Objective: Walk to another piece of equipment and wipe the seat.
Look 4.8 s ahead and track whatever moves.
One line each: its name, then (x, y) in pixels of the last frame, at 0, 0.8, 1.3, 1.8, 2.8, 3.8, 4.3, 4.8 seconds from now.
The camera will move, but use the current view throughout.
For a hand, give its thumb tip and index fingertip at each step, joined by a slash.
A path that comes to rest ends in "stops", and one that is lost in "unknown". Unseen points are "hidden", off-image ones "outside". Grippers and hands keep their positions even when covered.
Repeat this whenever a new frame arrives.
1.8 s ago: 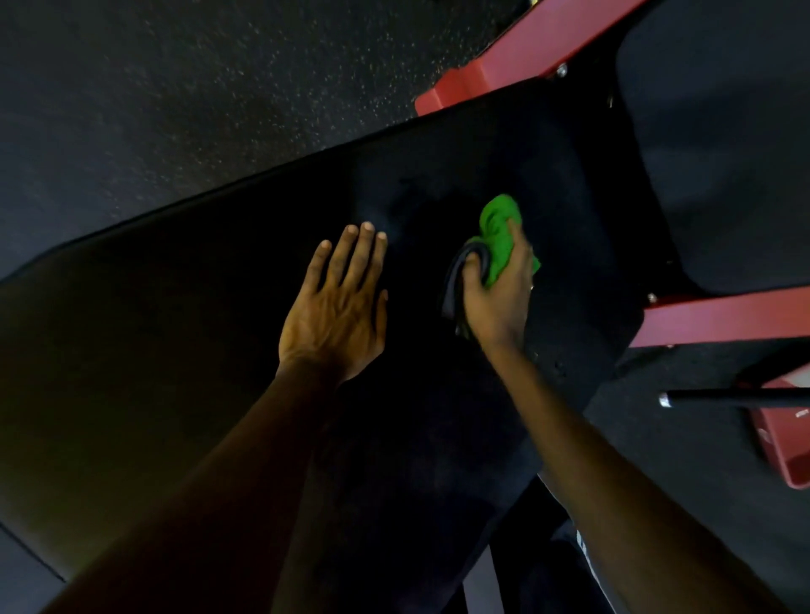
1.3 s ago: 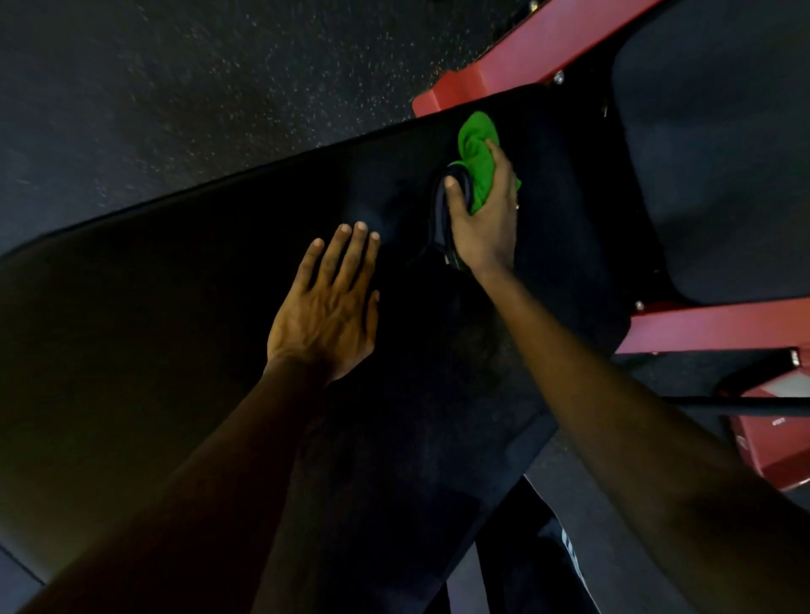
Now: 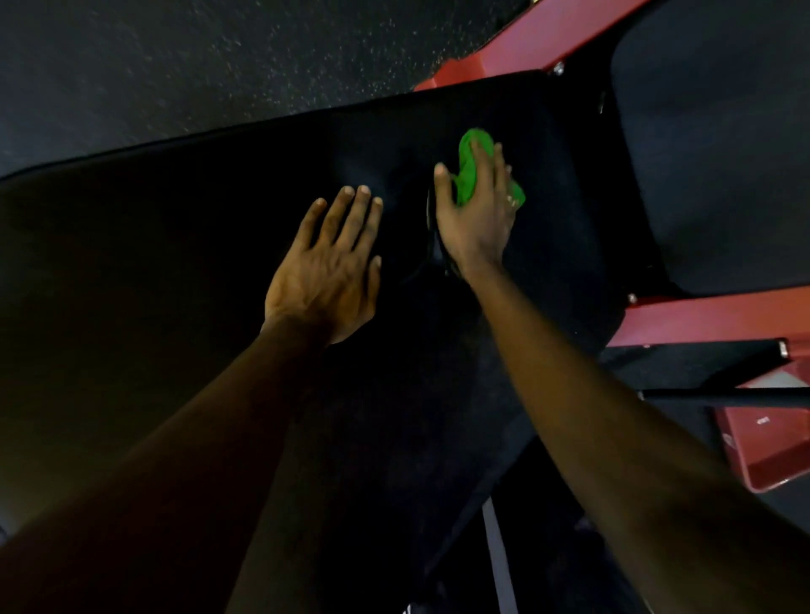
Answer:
green and grey cleaning cloth: (475, 190) (476, 211) (526, 290) (493, 327) (453, 173) (523, 205) (523, 315) (473, 409)
left hand: (376, 257)/(369, 195) (377, 256)/(372, 196) (414, 271)/(403, 217) (441, 289)/(433, 232) stops
right hand: (439, 174)/(472, 151) (442, 201)/(471, 173) (511, 281)/(530, 252) (466, 340)/(477, 295) (436, 194)/(427, 143) (494, 188)/(516, 172) (506, 303)/(523, 277) (448, 419)/(462, 379)

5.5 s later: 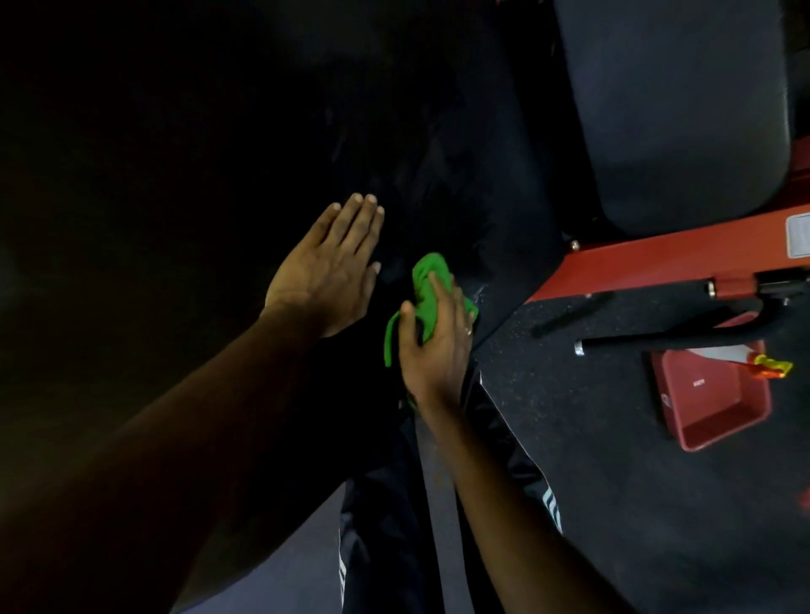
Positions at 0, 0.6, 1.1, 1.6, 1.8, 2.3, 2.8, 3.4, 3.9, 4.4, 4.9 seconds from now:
green and grey cleaning cloth: (430, 313) (436, 299) (452, 269) (495, 198) (400, 248) (408, 90) (385, 56) (391, 12) (395, 38) (429, 114) (426, 138)
left hand: (378, 257)/(373, 197) (378, 258)/(374, 197) (379, 257)/(374, 194) (373, 226)/(366, 169) (337, 153)/(320, 94) (338, 142)/(322, 74) (339, 148)/(322, 78) (337, 146)/(320, 77) (340, 147)/(323, 75) (342, 135)/(324, 82) (380, 67)/(364, 5)
right hand: (409, 300)/(434, 270) (421, 291)/(442, 260) (426, 268)/(451, 241) (473, 174)/(495, 165) (378, 253)/(390, 211) (381, 84)/(402, 55) (370, 45)/(380, 10) outside (378, 44)/(381, 1) (421, 101)/(434, 67) (405, 141)/(416, 101)

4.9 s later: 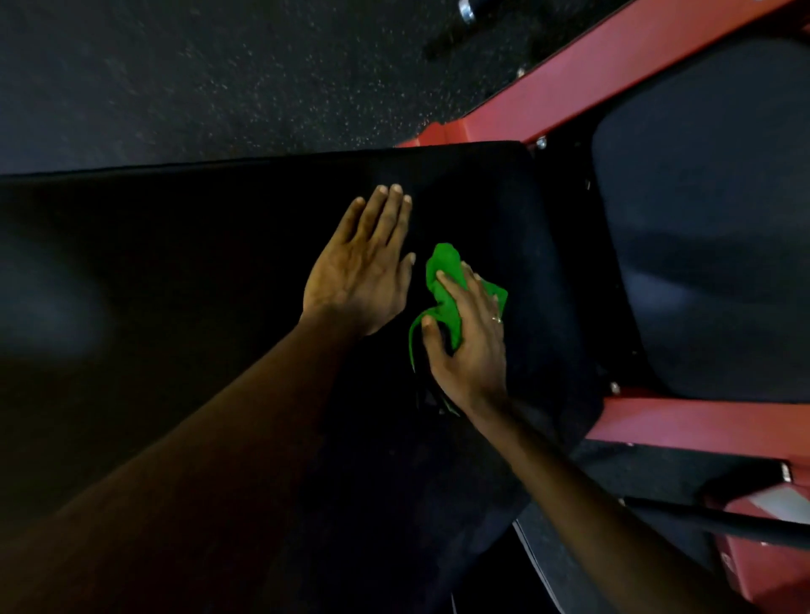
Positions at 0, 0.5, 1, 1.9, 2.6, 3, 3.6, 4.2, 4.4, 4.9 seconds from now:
green and grey cleaning cloth: (453, 313) (451, 229) (494, 170) (491, 181) (509, 201) (491, 308) (472, 199) (529, 241) (532, 260) (507, 306)
left hand: (409, 252)/(397, 195) (409, 251)/(400, 191) (408, 249)/(397, 188) (407, 250)/(397, 192) (410, 251)/(400, 194) (436, 250)/(422, 194) (441, 247)/(433, 192) stops
right hand: (431, 316)/(444, 275) (434, 227)/(442, 195) (490, 147)/(500, 125) (487, 162)/(496, 144) (500, 180)/(515, 155) (472, 302)/(483, 266) (457, 196)/(453, 166) (522, 231)/(534, 209) (523, 239)/(536, 222) (491, 300)/(502, 271)

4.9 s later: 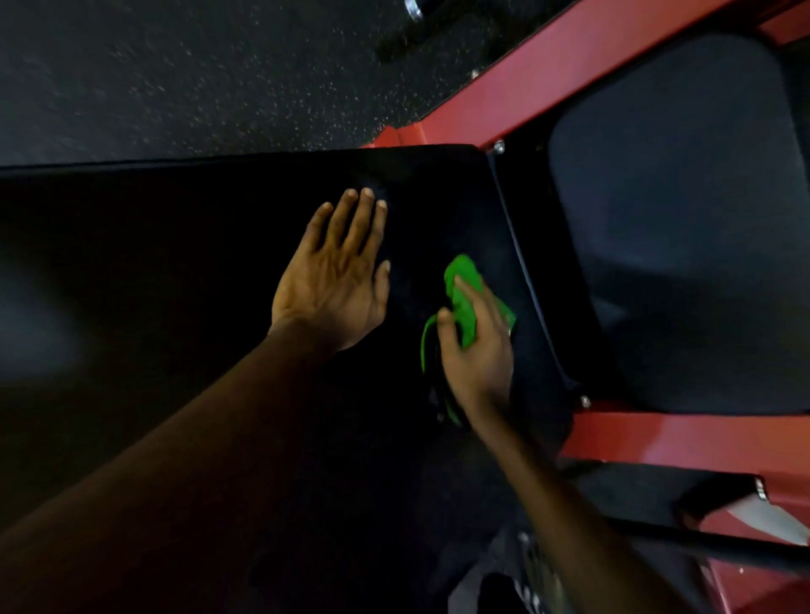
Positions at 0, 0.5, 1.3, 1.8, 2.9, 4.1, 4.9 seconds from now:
green and grey cleaning cloth: (463, 323) (474, 284) (457, 396) (469, 366) (498, 421) (510, 281) (504, 415)
left hand: (383, 262)/(371, 201) (392, 266)/(376, 202) (398, 298)/(390, 242) (404, 313)/(393, 267) (417, 356)/(393, 295) (451, 374)/(418, 321) (442, 378)/(417, 327)
right hand: (445, 316)/(457, 284) (458, 270)/(465, 240) (434, 391)/(428, 364) (449, 367)/(447, 334) (475, 421)/(476, 389) (505, 268)/(510, 244) (484, 415)/(479, 384)

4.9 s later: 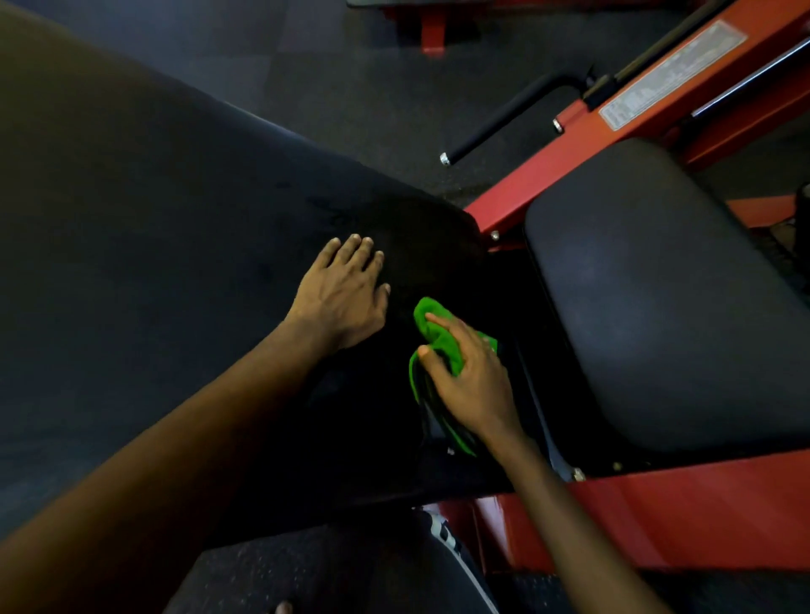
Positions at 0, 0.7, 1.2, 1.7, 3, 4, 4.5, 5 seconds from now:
green and grey cleaning cloth: (447, 363) (356, 212) (379, 278) (373, 209) (422, 257) (395, 296) (370, 279) (396, 264)
left hand: (388, 284)/(379, 242) (340, 271)/(314, 217) (335, 267)/(314, 216) (334, 267)/(313, 218) (339, 266)/(314, 216) (292, 265)/(278, 218) stops
right hand: (424, 349)/(426, 319) (336, 199)/(342, 167) (359, 270)/(357, 232) (358, 197)/(361, 178) (406, 235)/(416, 220) (393, 285)/(397, 284) (366, 312)/(385, 299) (333, 253)/(382, 210)

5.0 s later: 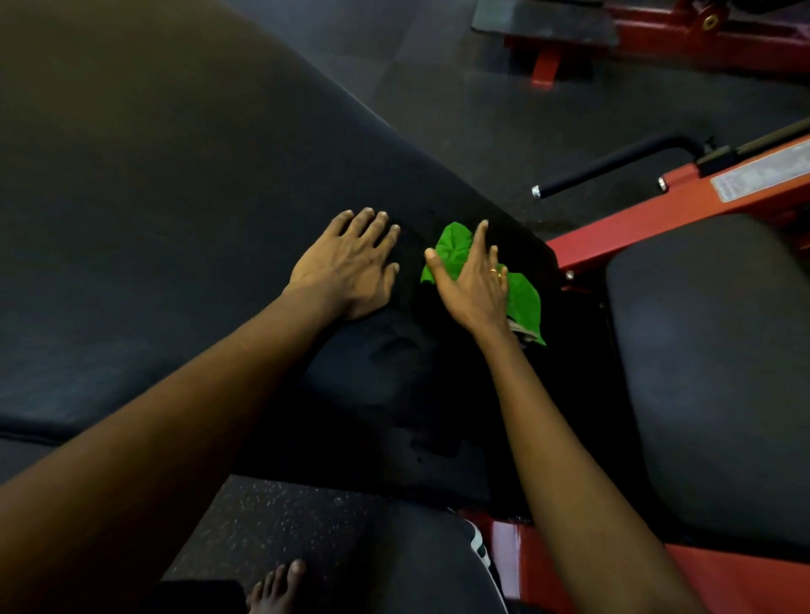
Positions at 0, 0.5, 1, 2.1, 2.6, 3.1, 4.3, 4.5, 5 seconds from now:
green and grey cleaning cloth: (481, 281) (497, 320) (512, 367) (482, 440) (499, 425) (515, 384) (434, 310) (457, 373) (472, 441)
left hand: (398, 259)/(394, 215) (397, 261)/(392, 216) (399, 273)/(396, 233) (402, 282)/(397, 235) (403, 282)/(396, 235) (398, 291)/(393, 249) (365, 384)/(350, 325) stops
right hand: (429, 257)/(479, 229) (447, 302)/(475, 271) (466, 345)/(492, 315) (431, 427)/(449, 377) (448, 408)/(468, 364) (466, 361)/(489, 332) (385, 313)/(402, 269) (400, 347)/(419, 302) (417, 441)/(429, 381)

